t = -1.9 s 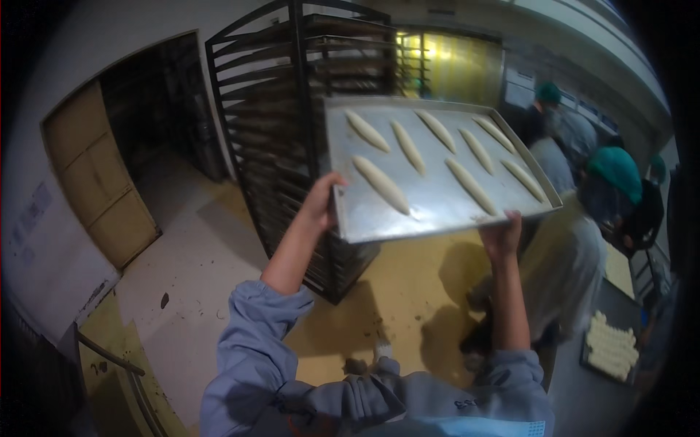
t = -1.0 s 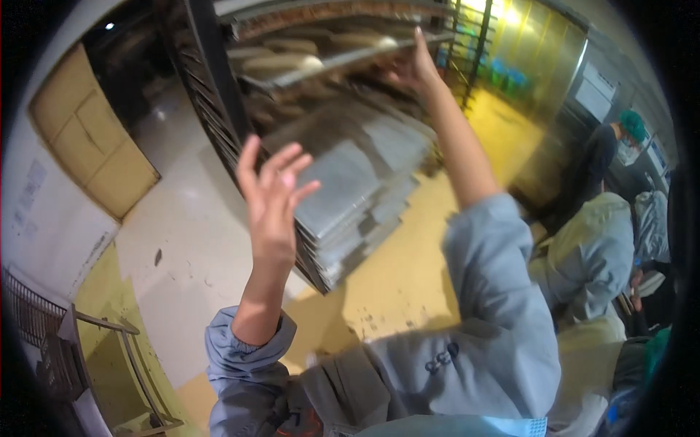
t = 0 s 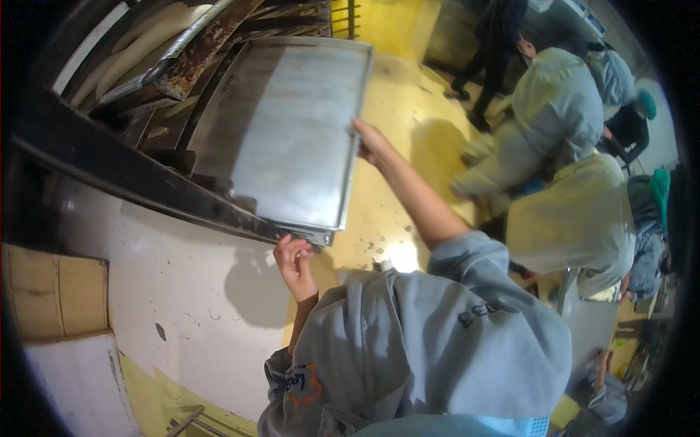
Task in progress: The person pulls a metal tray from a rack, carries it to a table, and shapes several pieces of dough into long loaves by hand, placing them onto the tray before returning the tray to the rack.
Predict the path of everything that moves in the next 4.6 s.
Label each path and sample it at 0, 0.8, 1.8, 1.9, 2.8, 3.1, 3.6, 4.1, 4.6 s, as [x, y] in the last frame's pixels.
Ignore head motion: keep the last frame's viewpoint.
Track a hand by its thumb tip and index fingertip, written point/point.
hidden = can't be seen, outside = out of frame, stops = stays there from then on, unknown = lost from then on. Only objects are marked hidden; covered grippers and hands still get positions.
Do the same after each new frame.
metal baking tray: [287, 131] [461, 157] [562, 364] [564, 360] [588, 333] stops
metal baking tray with rust stains: hidden [287, 141] [287, 141] [287, 141] [287, 141] [287, 141] [287, 141] [287, 141] [273, 147]
left hand: [303, 253]/[287, 236] [346, 234]/[354, 230] [517, 352]/[515, 338] [531, 350]/[527, 343] [566, 343]/[563, 339] [544, 328]/[540, 323] [396, 352]/[389, 344] [354, 348]/[351, 344] [352, 310]/[343, 307]
right hand: [350, 120]/[343, 131] [504, 196]/[510, 170] [543, 403]/[541, 400] [550, 397]/[545, 395] [571, 370]/[576, 370] [562, 341]/[565, 335] [447, 320]/[437, 317] [337, 175]/[335, 178] [307, 164]/[306, 169]

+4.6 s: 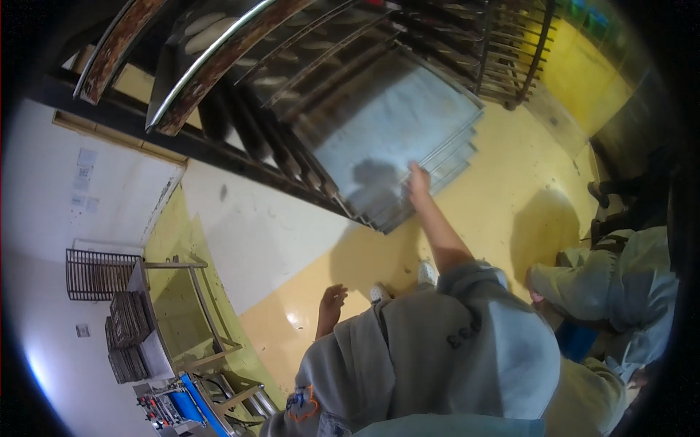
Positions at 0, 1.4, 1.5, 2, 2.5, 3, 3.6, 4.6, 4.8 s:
metal baking tray with rust stains: [383, 131] [501, 255] [491, 311] outside outside outside outside outside outside
left hand: [342, 295]/[341, 287] [410, 207]/[432, 227] [412, 204]/[435, 225] [400, 308]/[416, 325] [421, 344]/[425, 342] [501, 412]/[502, 407] [513, 424]/[513, 421] outside outside
right hand: [408, 162]/[409, 165] [386, 356]/[420, 372] [373, 372]/[403, 390] outside outside/[387, 433] outside outside outside outside

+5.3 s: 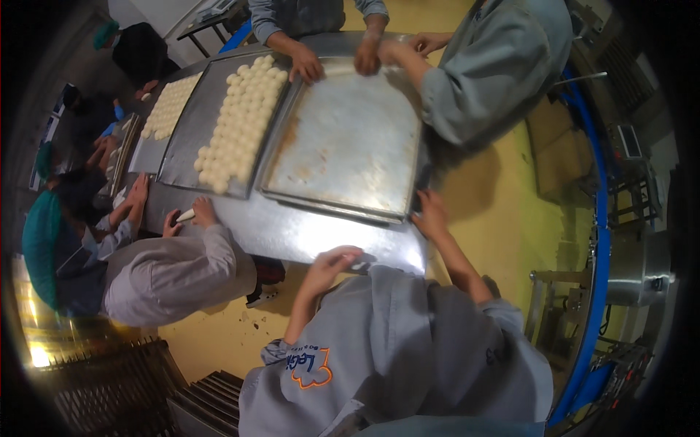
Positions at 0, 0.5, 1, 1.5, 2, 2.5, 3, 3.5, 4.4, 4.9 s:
left hand: [353, 259]/[359, 253] [410, 236]/[418, 236] [405, 222]/[400, 215] [410, 222]/[405, 221] [399, 238]/[395, 235] [321, 316]/[330, 311] [293, 335]/[303, 332] [290, 318]/[297, 307] [243, 179]/[234, 176] [265, 255]/[265, 245]
right hand: [415, 210]/[419, 193] [428, 271]/[425, 272] [459, 284]/[457, 279] [438, 286]/[434, 280] [416, 289]/[411, 283] [356, 251]/[353, 247] [358, 236]/[359, 232] [358, 238]/[359, 234] [359, 241]/[363, 240] [355, 239]/[356, 235]

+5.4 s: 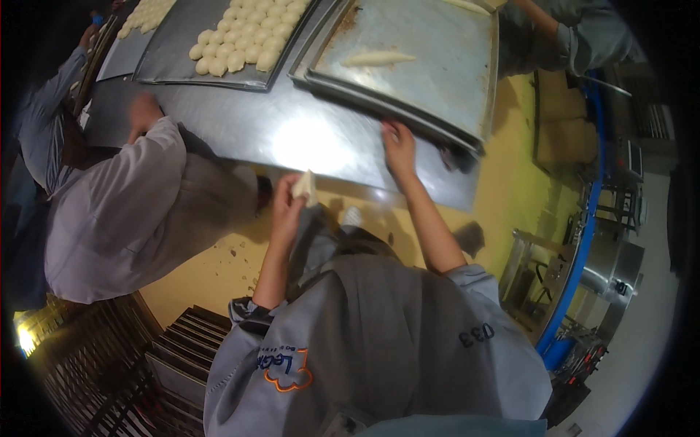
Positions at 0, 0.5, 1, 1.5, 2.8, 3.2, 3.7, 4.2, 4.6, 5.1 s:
piece of dough: [304, 188] [314, 184] [358, 144] [353, 134] [346, 157] [349, 131] [345, 126] [347, 164] [359, 151] [345, 169]
left hand: [305, 196]/[302, 179] [308, 189]/[314, 175] [340, 144]/[339, 135] [337, 137]/[342, 125] [338, 164]/[339, 149] [340, 138]/[343, 123] [330, 115]/[329, 91] [332, 170]/[342, 136] [334, 141]/[335, 118] [332, 173]/[336, 148]
right hand: [382, 127]/[385, 123] [369, 114]/[377, 103] [358, 142]/[360, 122] [362, 138]/[360, 126] [350, 162]/[350, 137] [358, 136]/[355, 113] [358, 119]/[359, 93] [353, 170]/[350, 136] [367, 151]/[373, 118] [355, 174]/[352, 150]

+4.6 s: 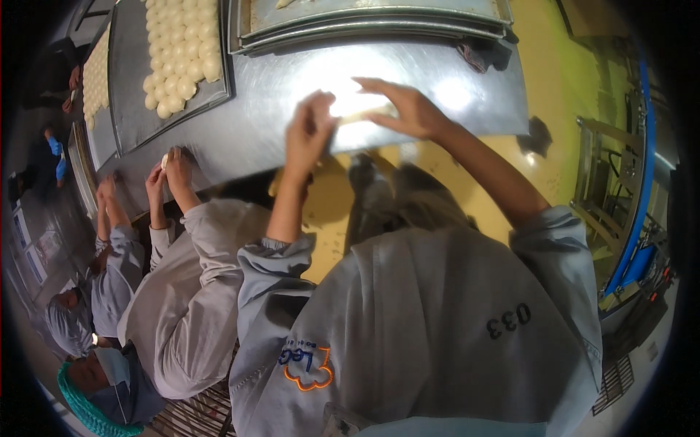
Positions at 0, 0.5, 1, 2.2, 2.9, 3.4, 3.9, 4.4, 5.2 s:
piece of dough: [363, 114] [358, 138] [352, 120] [368, 109] outside outside stops
piece of dough: hidden hidden hidden hidden hidden hidden [166, 108] [181, 101] [199, 160]
left hand: [330, 115]/[318, 89] [347, 147]/[338, 119] [330, 135]/[326, 113] [343, 123]/[344, 98] outside [352, 15]/outside [185, 108]/[173, 109] [172, 82]/[163, 92] [162, 156]/[187, 120]
right hand: [368, 115]/[355, 75] [368, 145]/[353, 119] [372, 123]/[348, 89] [393, 113]/[370, 56] outside outside [351, 115]/[350, 111] [360, 110]/[354, 96] [331, 120]/[308, 70]

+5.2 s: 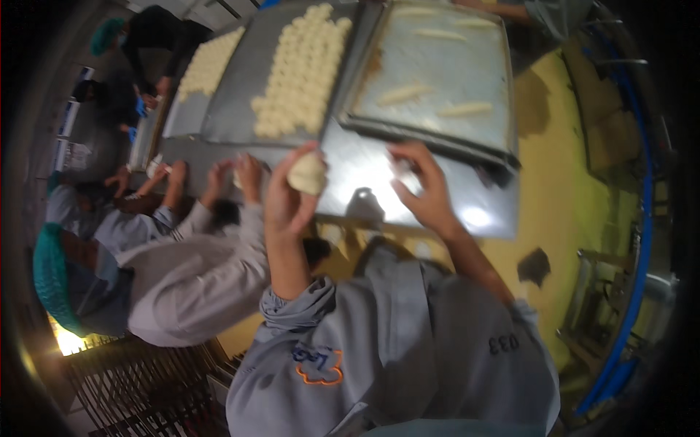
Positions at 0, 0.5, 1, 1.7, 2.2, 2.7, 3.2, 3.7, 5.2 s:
piece of dough: [307, 173] [412, 216] [395, 218] [405, 178] [405, 183] [411, 182] [405, 187] [400, 192] [406, 191]
left hand: [287, 155]/[312, 145] [408, 227]/[404, 205] [391, 225]/[390, 208] [393, 180]/[394, 169] [376, 192]/[385, 184] [394, 200]/[401, 181] [391, 210]/[397, 194] [400, 189]/[395, 157] [399, 190]/[403, 170]
right hand: [392, 188]/[392, 154] [420, 202]/[408, 200] [395, 225]/[397, 209] [414, 181]/[414, 169] [431, 196]/[423, 184] [430, 202]/[424, 184] [425, 213]/[418, 200] [403, 189]/[403, 175] [411, 188]/[411, 159]

